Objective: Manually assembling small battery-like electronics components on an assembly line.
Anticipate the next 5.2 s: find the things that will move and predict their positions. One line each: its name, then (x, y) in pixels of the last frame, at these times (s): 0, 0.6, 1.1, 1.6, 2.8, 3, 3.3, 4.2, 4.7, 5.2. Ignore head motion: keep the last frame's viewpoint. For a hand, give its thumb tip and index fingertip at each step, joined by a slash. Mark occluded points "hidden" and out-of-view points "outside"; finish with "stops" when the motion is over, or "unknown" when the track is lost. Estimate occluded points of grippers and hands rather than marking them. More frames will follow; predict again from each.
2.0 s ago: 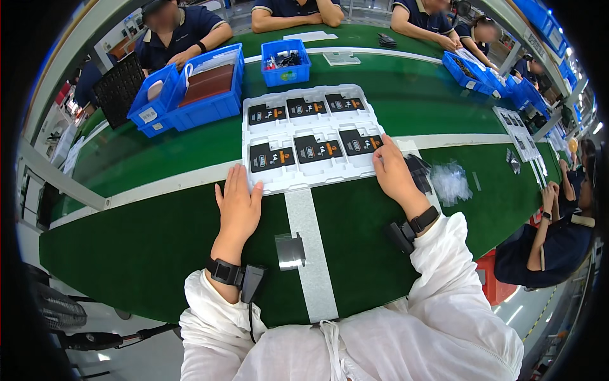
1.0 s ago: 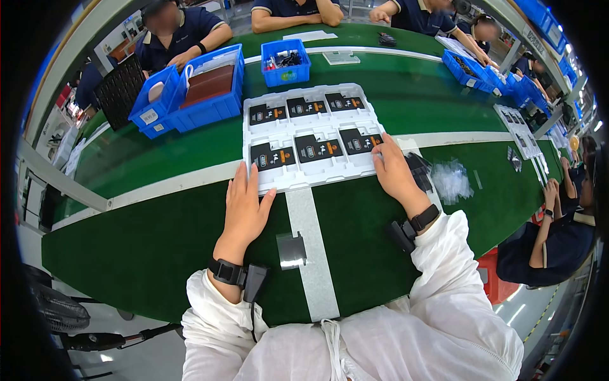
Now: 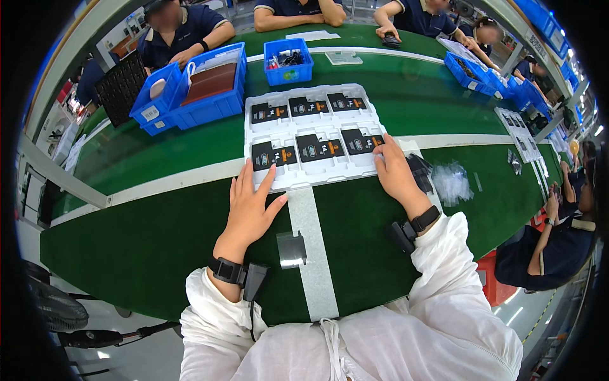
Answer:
left hand: (282, 199)/(272, 168) (280, 197)/(276, 173) (279, 197)/(276, 172) (279, 197)/(275, 171) (278, 196)/(276, 172) (278, 196)/(275, 171) (278, 196)/(276, 172) (278, 194)/(262, 171) stops

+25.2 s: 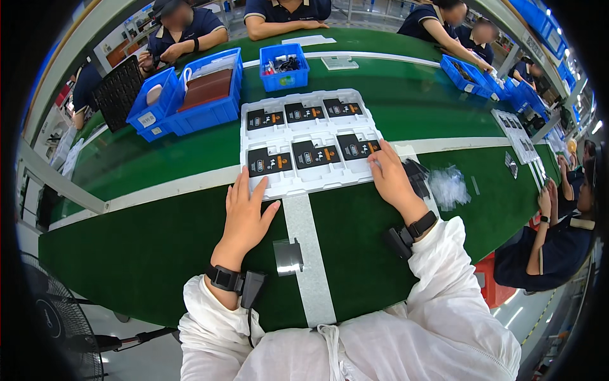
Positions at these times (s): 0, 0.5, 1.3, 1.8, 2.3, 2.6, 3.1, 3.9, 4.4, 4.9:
right hand: (373, 164)/(372, 158) (374, 163)/(375, 158) (358, 175)/(362, 158) (360, 175)/(354, 165) (355, 180)/(355, 168) (355, 180)/(364, 166) (357, 181)/(382, 153) (357, 181)/(385, 156) (356, 181)/(377, 148) (357, 180)/(374, 149)

